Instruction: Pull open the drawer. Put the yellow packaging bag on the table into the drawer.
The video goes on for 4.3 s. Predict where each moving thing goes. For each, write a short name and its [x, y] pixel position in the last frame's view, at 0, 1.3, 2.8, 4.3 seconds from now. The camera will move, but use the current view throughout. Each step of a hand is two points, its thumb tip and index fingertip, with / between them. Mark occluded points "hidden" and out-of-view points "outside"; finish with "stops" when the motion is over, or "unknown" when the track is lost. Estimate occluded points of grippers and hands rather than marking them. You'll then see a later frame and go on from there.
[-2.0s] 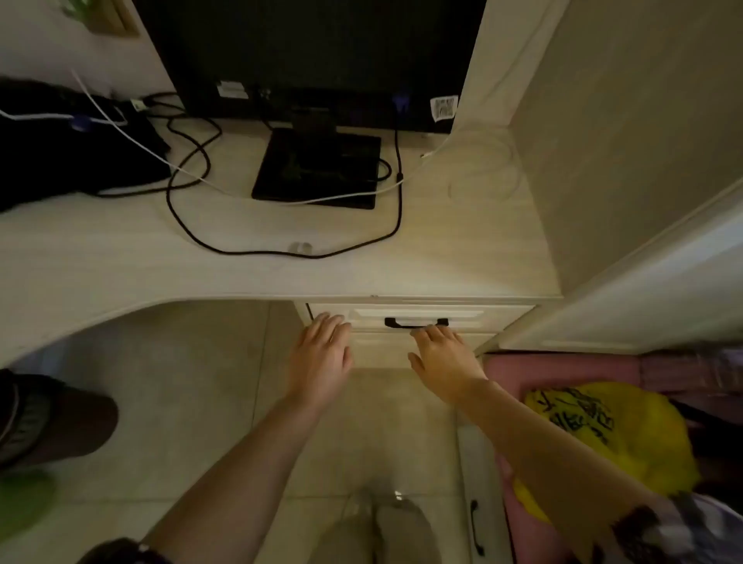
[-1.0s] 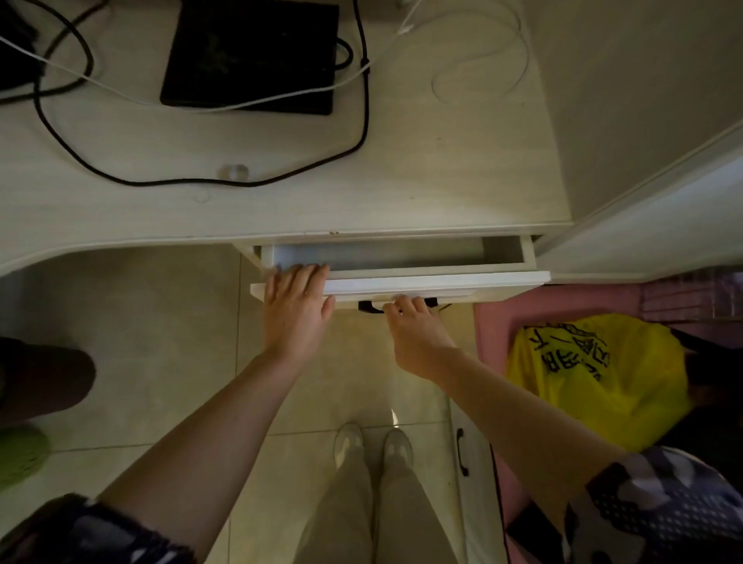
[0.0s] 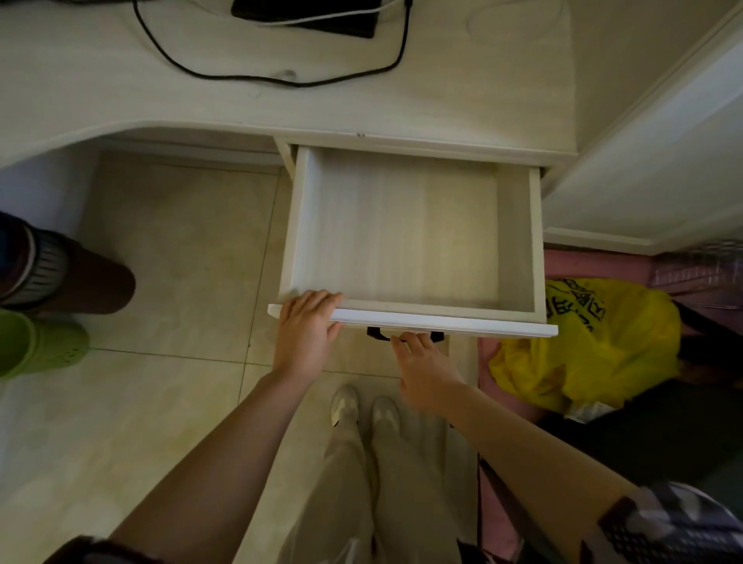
white wooden drawer with black handle: [414, 242] [357, 268] hidden hidden
left hand: [339, 324]/[338, 296] [41, 410]/[47, 385] outside outside
right hand: [404, 376]/[395, 335] [139, 340]/[144, 324] outside outside

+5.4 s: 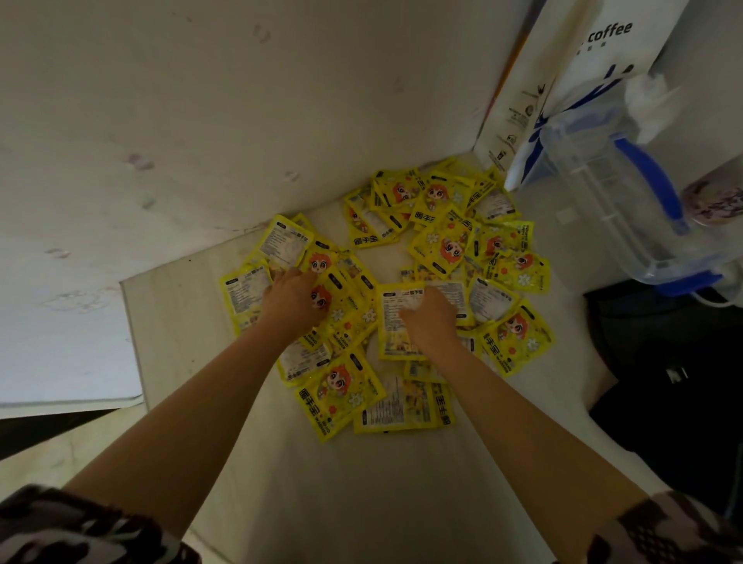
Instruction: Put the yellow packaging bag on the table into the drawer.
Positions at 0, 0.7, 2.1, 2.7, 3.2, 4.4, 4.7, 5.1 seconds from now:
bunch of yellow packets, cartoon face up: [308, 302] [302, 335] [335, 422] [346, 487] outside outside outside outside
bunch of yellow packets, label side up: [406, 320] [448, 330] [459, 386] [492, 488] outside outside outside outside
left hand: [325, 307]/[312, 282] [307, 343]/[302, 317] [335, 425]/[328, 403] [349, 483]/[340, 465] outside/[289, 563] outside outside outside
right hand: [401, 307]/[418, 299] [448, 314]/[469, 298] [460, 379]/[467, 359] [492, 461]/[514, 483] outside outside outside outside

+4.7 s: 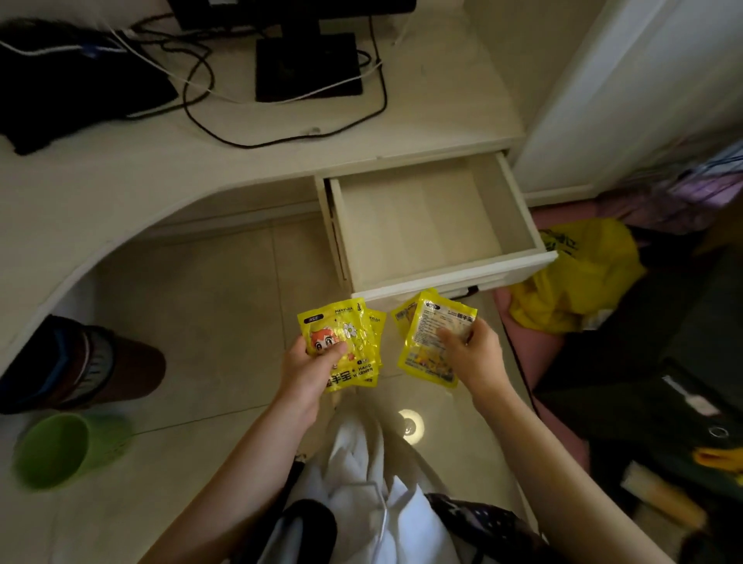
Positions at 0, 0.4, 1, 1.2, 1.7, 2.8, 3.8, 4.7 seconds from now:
bunch of yellow packets, cartoon face up: [340, 343] [363, 278] [386, 240] [387, 243] [386, 263] [385, 262] [385, 262] hidden
bunch of yellow packets, label side up: [437, 337] [452, 268] [449, 220] [441, 231] [435, 255] [422, 253] [422, 253] hidden
left hand: [348, 345]/[335, 337] [371, 278]/[360, 272] [394, 239]/[385, 237] [394, 244]/[387, 240] [388, 265]/[385, 261] [376, 249]/[371, 245] [125, 445]/[124, 440] outside
right hand: [444, 328]/[449, 322] [458, 258]/[461, 257] [455, 212]/[458, 212] [446, 226]/[443, 227] [437, 248]/[438, 248] [441, 233]/[433, 230] [196, 347]/[196, 341] outside

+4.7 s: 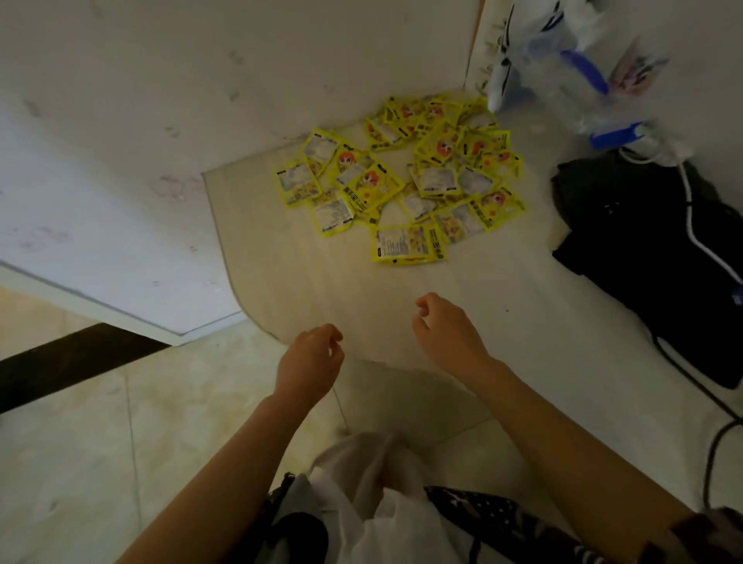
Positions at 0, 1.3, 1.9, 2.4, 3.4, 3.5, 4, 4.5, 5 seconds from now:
bunch of yellow packets, label side up: [332, 214] [326, 219] [292, 188] [292, 181] [297, 167] [304, 159] [368, 165] [372, 183] [367, 187]
bunch of yellow packets, label side up: [402, 243] [399, 243] [407, 219] [406, 250] [410, 230] [416, 215] [455, 172] [450, 178] [451, 184]
left hand: [337, 339]/[340, 333] [332, 228]/[301, 213] [303, 198]/[288, 192] [298, 178]/[279, 186] [302, 170]/[293, 162] [308, 163]/[298, 156] [368, 166]/[368, 160] [371, 183]/[363, 182] [367, 188]/[362, 183]
right hand: [417, 312]/[419, 300] [393, 244]/[398, 220] [400, 215]/[410, 206] [405, 249]/[406, 233] [410, 227]/[412, 216] [413, 211]/[419, 196] [450, 161]/[460, 170] [445, 167]/[454, 170] [439, 173]/[459, 177]

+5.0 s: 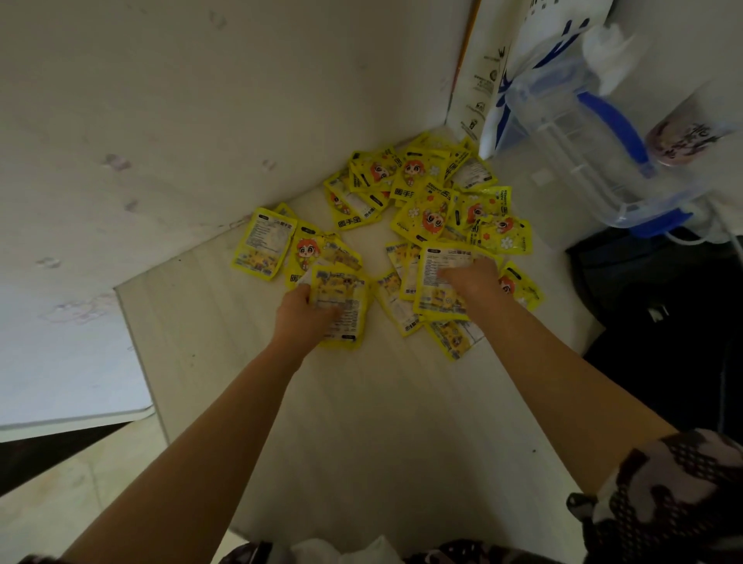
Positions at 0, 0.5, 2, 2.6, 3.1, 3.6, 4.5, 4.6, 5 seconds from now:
bunch of yellow packets, label side up: [339, 306] [325, 373] outside outside outside outside outside outside outside
bunch of yellow packets, label side up: [446, 280] [449, 369] outside outside outside outside outside outside outside
left hand: [339, 307]/[332, 298] [326, 374]/[321, 364] outside outside outside outside outside outside outside
right hand: [431, 271]/[454, 264] [444, 361]/[449, 346] outside outside outside outside outside outside outside

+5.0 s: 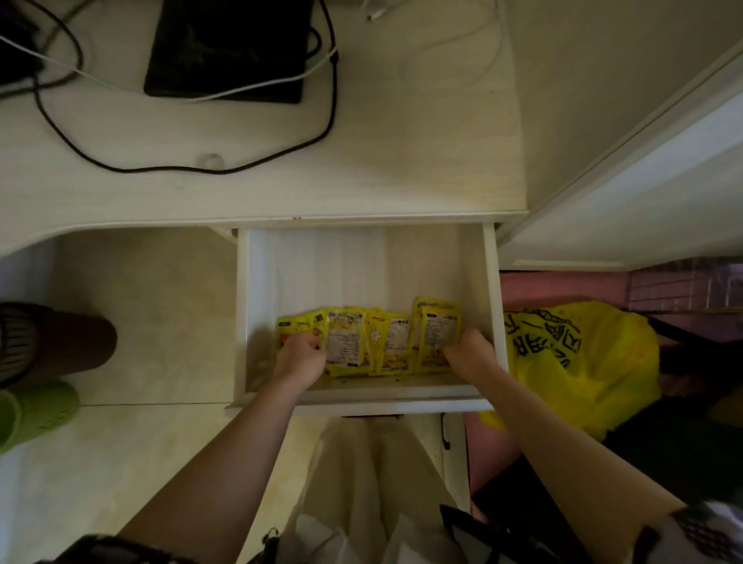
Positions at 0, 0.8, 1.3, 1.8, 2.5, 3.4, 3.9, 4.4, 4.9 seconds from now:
left hand: [324, 347]/[325, 345] [191, 448]/[193, 429] outside outside outside outside outside outside outside
right hand: [449, 346]/[450, 348] [274, 391]/[271, 361] [56, 461]/[63, 432] outside outside outside outside outside outside

